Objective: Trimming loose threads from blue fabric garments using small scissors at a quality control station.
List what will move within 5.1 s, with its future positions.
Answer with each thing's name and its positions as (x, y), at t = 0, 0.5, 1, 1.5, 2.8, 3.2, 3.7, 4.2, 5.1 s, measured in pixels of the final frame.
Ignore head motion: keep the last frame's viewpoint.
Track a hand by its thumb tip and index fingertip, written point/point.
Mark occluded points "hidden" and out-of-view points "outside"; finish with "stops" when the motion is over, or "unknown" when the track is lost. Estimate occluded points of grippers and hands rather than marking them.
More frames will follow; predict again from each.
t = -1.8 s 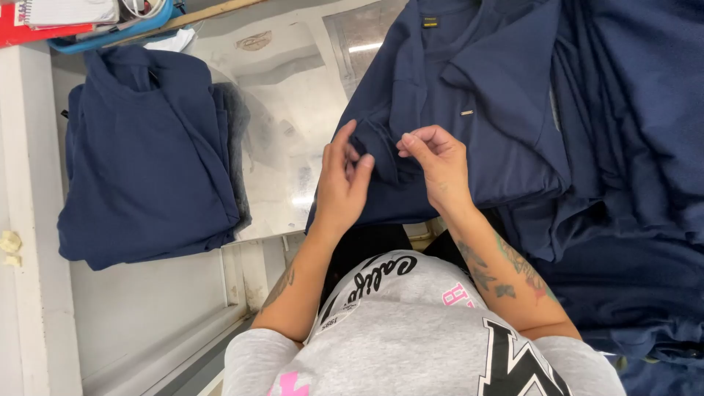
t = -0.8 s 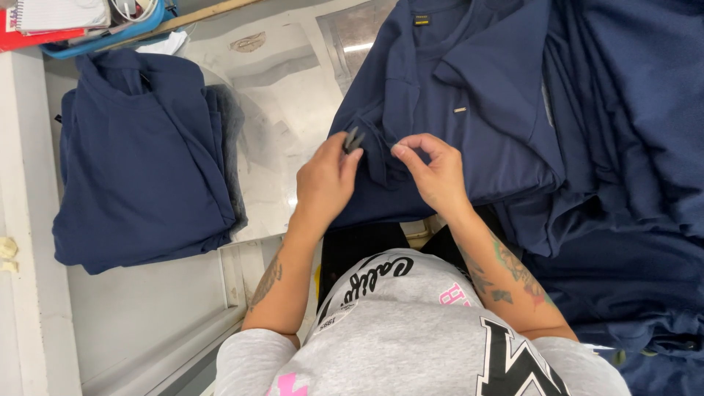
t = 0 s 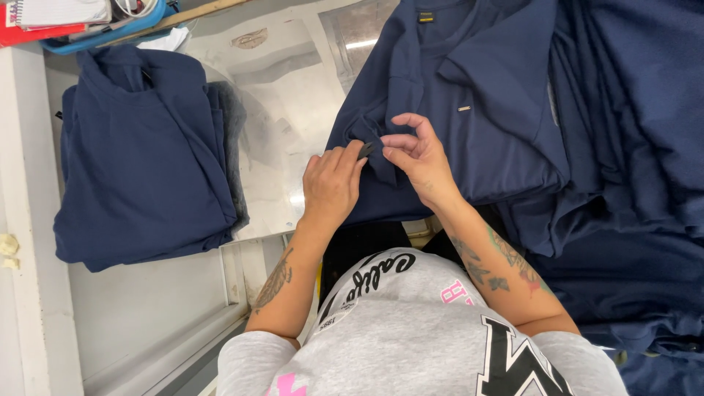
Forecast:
small black thread snips: (363, 152) (364, 149) (366, 148) (358, 144) (315, 146) (326, 150) (332, 152) (339, 158) (330, 154)
left hand: (365, 158)/(362, 145) (364, 156)/(362, 144) (366, 155)/(363, 141) (361, 150)/(360, 134) (339, 153)/(330, 153) (351, 158)/(346, 148) (357, 160)/(359, 146) (364, 166)/(366, 151) (356, 164)/(358, 150)
right hand: (386, 152)/(394, 122) (383, 157)/(391, 126) (382, 159)/(389, 128) (382, 159)/(390, 128) (428, 140)/(433, 121) (403, 142)/(411, 115) (396, 148)/(398, 150) (385, 137)/(388, 139) (386, 153)/(386, 153)

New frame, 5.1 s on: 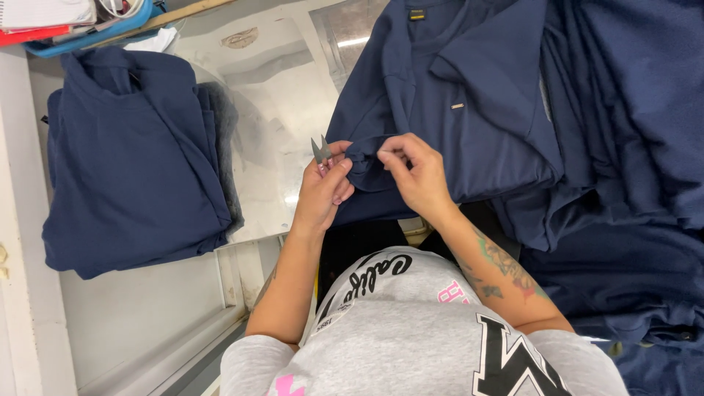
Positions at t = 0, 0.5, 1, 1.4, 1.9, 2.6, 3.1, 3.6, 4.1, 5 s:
navy blue T-shirt: (437, 116) (436, 116) (420, 116) (393, 135) (378, 155) (374, 152) (374, 157) (370, 159) (373, 160) (378, 163)
small black thread snips: (322, 153) (310, 152) (323, 160) (332, 166) (342, 172) (343, 78) (324, 73) (317, 76) (382, 115) (391, 111)
left hand: (349, 162)/(351, 148) (335, 156)/(342, 150) (262, 138)/(250, 116) (319, 156)/(337, 127) (334, 180)/(348, 165) (349, 80)/(340, 76) (324, 84)/(321, 66) (332, 84)/(311, 56) (410, 124)/(400, 96) (404, 130)/(395, 91)
right hand: (380, 151)/(380, 151) (382, 178)/(400, 169) (394, 168)/(408, 140) (481, 89)/(493, 74) (427, 98)/(452, 62) (454, 61)/(452, 59) (440, 98)/(440, 69) (409, 119)/(411, 122) (417, 111)/(409, 95) (407, 124)/(408, 113)

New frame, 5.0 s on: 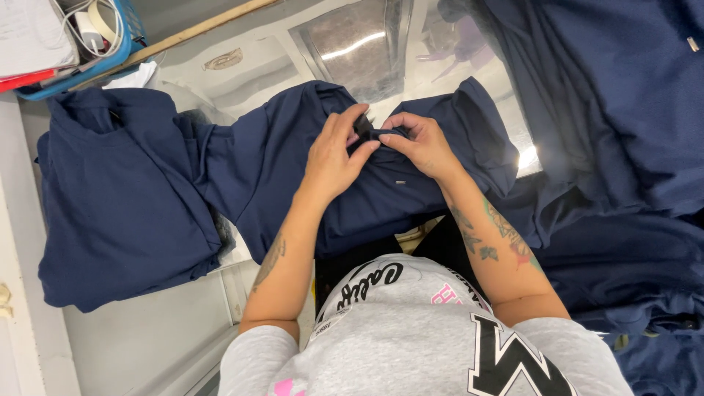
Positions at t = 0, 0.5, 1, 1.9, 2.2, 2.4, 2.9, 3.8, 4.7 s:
small black thread snips: (362, 128) (372, 139) (373, 140) (356, 127) (366, 134) (365, 138) (365, 141) (369, 142) (372, 141)
left hand: (377, 145)/(364, 109) (367, 140)/(378, 131) (371, 141)/(380, 132) (367, 137)/(368, 112) (372, 143)/(370, 134) (369, 144)/(369, 138) (359, 146)/(367, 133) (365, 144)/(371, 136) (370, 140)/(378, 132)

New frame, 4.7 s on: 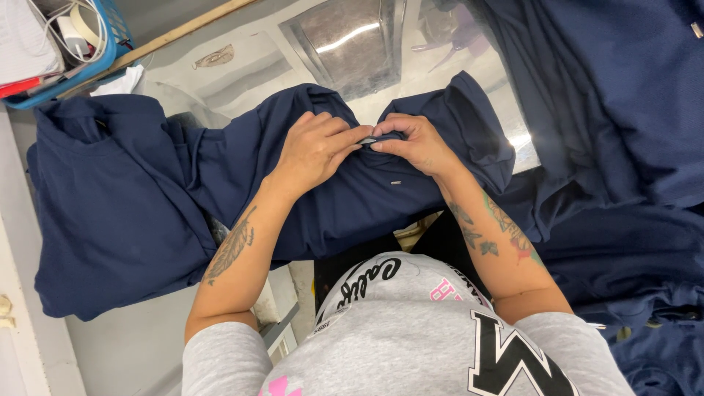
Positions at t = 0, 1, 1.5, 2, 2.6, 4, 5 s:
small black thread snips: (364, 142) (364, 142) (363, 143) (352, 130) (341, 141) (361, 148) (347, 149)
left hand: (361, 141)/(370, 133) (360, 145)/(366, 136) (359, 148)/(366, 138) (358, 139)/(362, 118) (364, 138)/(373, 155) (365, 140)/(369, 137) (363, 150)/(365, 144)

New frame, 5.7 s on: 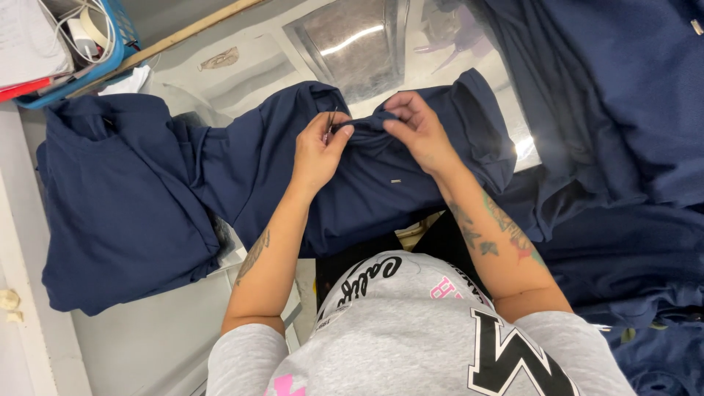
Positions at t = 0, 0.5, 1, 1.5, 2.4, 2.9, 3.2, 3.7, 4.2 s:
small black thread snips: (330, 125) (339, 134) (343, 140) (345, 139) (343, 125) (339, 129) (344, 131) (351, 140) (345, 133)
left hand: (350, 128)/(350, 122) (356, 131)/(358, 123) (363, 137)/(362, 126) (362, 138)/(361, 129) (350, 128)/(354, 105) (349, 113)/(355, 105) (365, 127)/(358, 102) (368, 133)/(368, 125) (358, 125)/(361, 108)
right hand: (385, 124)/(386, 103) (375, 128)/(374, 114) (378, 130)/(373, 121) (373, 138)/(373, 123) (380, 128)/(371, 125) (381, 132)/(378, 136) (383, 129)/(376, 132) (386, 123)/(387, 135) (387, 122)/(385, 135)

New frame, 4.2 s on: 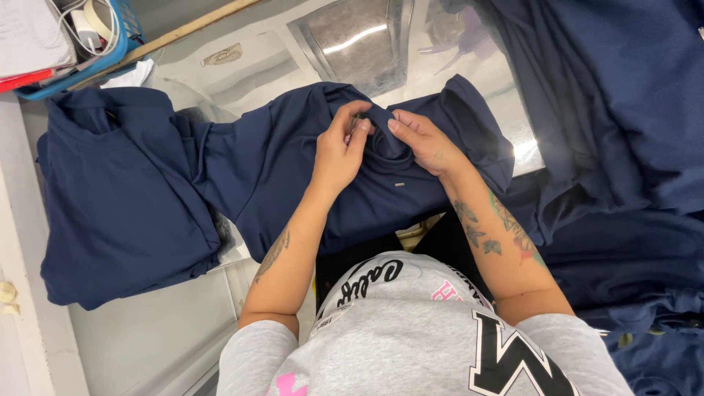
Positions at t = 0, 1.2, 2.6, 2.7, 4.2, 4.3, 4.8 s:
small black thread snips: (351, 132) (373, 141) (356, 129) (356, 129) (371, 139) stops
left hand: (364, 124)/(368, 107) (377, 133)/(378, 133) (363, 127)/(366, 121) (363, 127)/(364, 121) (374, 144)/(367, 134) (373, 144)/(367, 133) (372, 139)/(369, 128)
right hand: (393, 122)/(390, 134) (389, 125)/(390, 131) (375, 136)/(377, 120) (377, 133)/(375, 123) (377, 140)/(377, 130) stops

